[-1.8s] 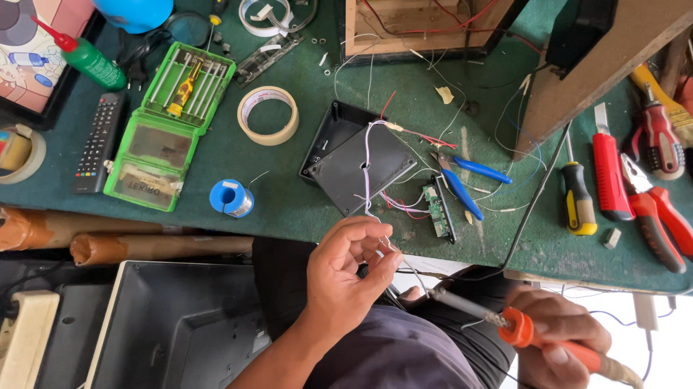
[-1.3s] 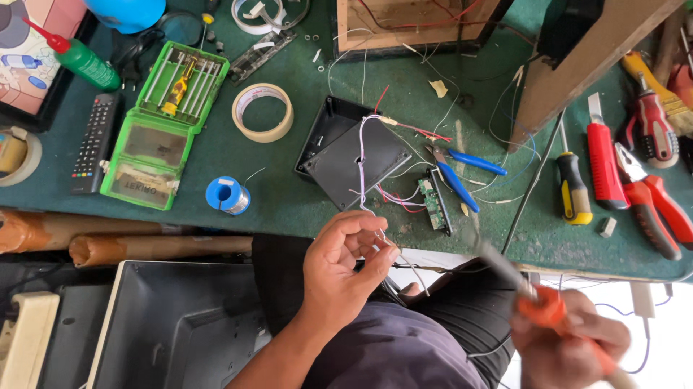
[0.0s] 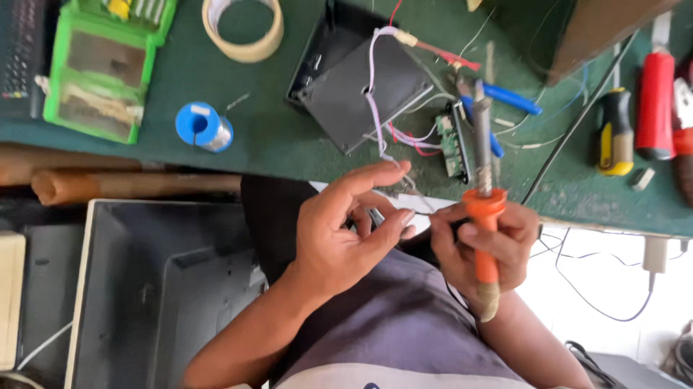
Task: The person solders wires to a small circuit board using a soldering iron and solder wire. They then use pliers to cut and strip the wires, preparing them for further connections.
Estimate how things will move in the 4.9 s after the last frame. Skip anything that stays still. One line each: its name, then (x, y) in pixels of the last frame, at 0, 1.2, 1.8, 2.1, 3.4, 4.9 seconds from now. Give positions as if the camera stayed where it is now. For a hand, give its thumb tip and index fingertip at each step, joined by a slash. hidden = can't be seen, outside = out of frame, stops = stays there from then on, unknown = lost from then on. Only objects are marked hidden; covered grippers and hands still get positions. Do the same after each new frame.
orange-handled soldering iron: (485, 207) (477, 223) (475, 221) (474, 217) (479, 215) (470, 226)
white and purple wire bundle: (381, 146) (376, 152) (371, 155) (369, 154) (365, 153) (365, 145)
left hand: (406, 212)/(398, 174) (396, 188)/(403, 192) (392, 190)/(395, 195) (393, 192)/(393, 197) (381, 188)/(380, 180) (375, 171)/(376, 163)
right hand: (441, 216)/(472, 235) (428, 222)/(459, 236) (429, 224)/(452, 234) (432, 220)/(454, 228) (428, 224)/(448, 230) (420, 228)/(438, 230)

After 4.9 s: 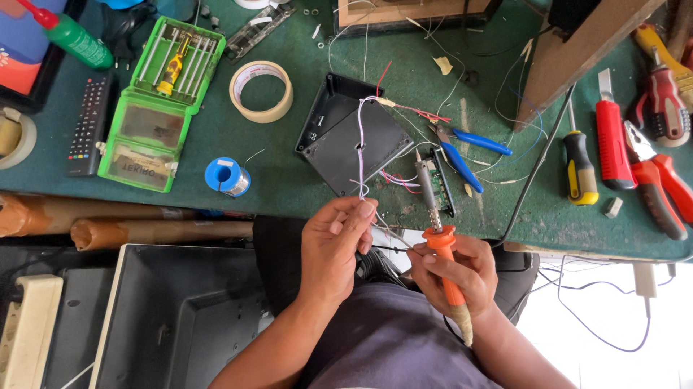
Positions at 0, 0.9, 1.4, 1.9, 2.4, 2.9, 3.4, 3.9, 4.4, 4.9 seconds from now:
orange-handled soldering iron: (440, 240) outside outside outside outside outside stops
white and purple wire bundle: (362, 186) (337, 165) (349, 156) (360, 148) (365, 131) (370, 142) (375, 136) (387, 138) stops
left hand: (371, 207)/(373, 201) (340, 187)/(347, 205) unknown
right hand: (413, 256)/(427, 255) outside outside outside (513, 196)/(517, 183) (387, 216)/(374, 202) (406, 171)/(405, 160) (419, 164)/(421, 146) (420, 164)/(419, 158) (413, 163)/(417, 169)

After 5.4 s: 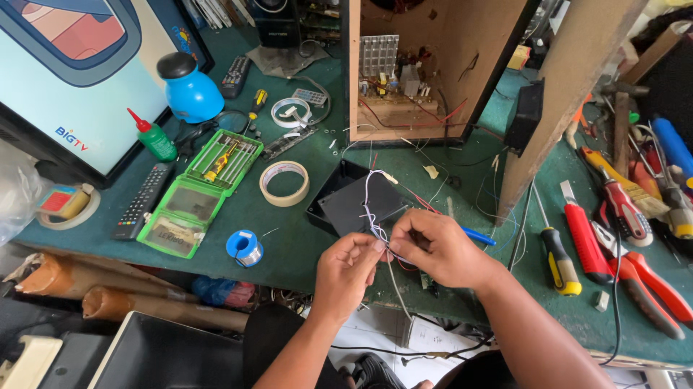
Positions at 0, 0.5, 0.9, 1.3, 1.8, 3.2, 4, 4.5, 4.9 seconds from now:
left hand: (380, 244)/(383, 253) (377, 244)/(381, 242) (372, 242)/(380, 235) (371, 245)/(380, 241) (376, 242)/(377, 238) (378, 242)/(376, 239) (395, 259)/(384, 243) (393, 258)/(383, 240) (377, 242)/(381, 240)
right hand: (395, 242)/(401, 248) (388, 254)/(399, 251) (390, 259)/(401, 244) (401, 261)/(402, 247) (399, 275)/(396, 249) (392, 251)/(389, 253) (397, 225)/(393, 240) (391, 250)/(391, 247) (391, 254)/(391, 250)

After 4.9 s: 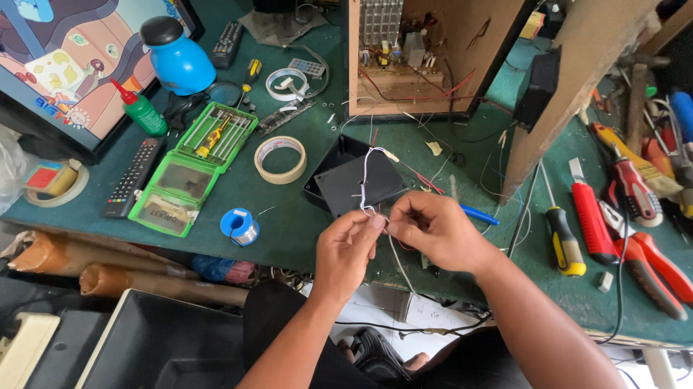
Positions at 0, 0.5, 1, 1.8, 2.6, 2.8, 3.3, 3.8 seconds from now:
right hand: (393, 234)/(393, 230) (386, 234)/(388, 224) (388, 225)/(390, 221) (388, 218)/(385, 216) (390, 215)/(389, 214) (387, 220)/(385, 215) (386, 224)/(383, 221) (390, 227)/(389, 225)

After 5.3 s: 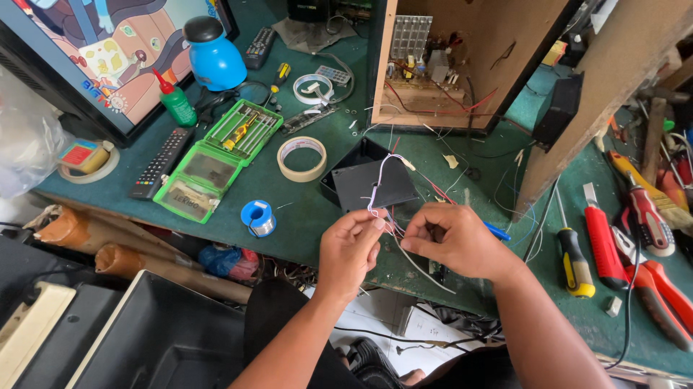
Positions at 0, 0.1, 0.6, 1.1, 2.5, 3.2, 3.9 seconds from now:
white and purple wire bundle: (372, 205) (373, 206) (375, 206) (385, 208) (384, 190) (371, 201) (382, 182)
blue-handled cutting pliers: (496, 231) (496, 231) (496, 231) (496, 231) (496, 231) (501, 211) (457, 228)
left hand: (381, 223)/(384, 214) (382, 223)/(384, 214) (384, 221)/(385, 214) (394, 228)/(394, 222) (400, 206)/(405, 201) (379, 216)/(382, 209) (398, 203)/(408, 191)
right hand: (409, 247)/(411, 242) (409, 247)/(412, 242) (417, 235)/(415, 231) (418, 205)/(387, 202) (494, 156)/(500, 153) (528, 242)/(521, 212) (450, 234)/(447, 201)

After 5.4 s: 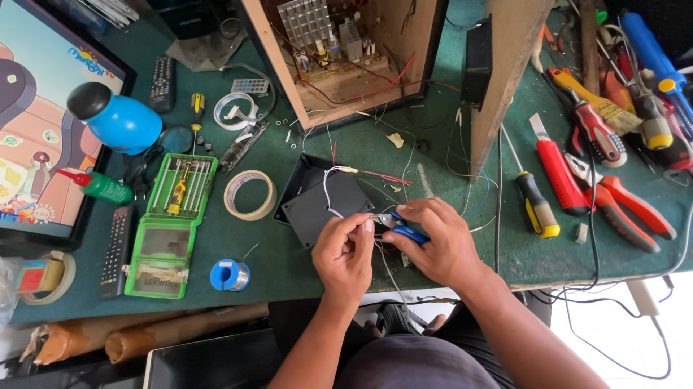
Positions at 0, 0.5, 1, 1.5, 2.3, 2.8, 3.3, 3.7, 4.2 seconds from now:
blue-handled cutting pliers: (403, 228) (422, 209) (407, 228) (385, 236) (386, 234) (433, 187) (410, 227) (441, 232) (441, 232)
left hand: (367, 220)/(369, 213) (367, 222)/(366, 213) (363, 224)/(360, 216) (362, 223)/(359, 217) (358, 220)/(357, 218) (356, 226)/(359, 226) (348, 229)/(349, 222) (345, 229)/(344, 225) (360, 225)/(360, 220)
right hand: (387, 233)/(399, 211) (409, 214)/(422, 183) (405, 229)/(419, 225) (385, 234)/(396, 232) (388, 226)/(408, 231) (427, 175)/(441, 182) (415, 225)/(424, 216) (373, 255)/(371, 247) (392, 240)/(394, 236)

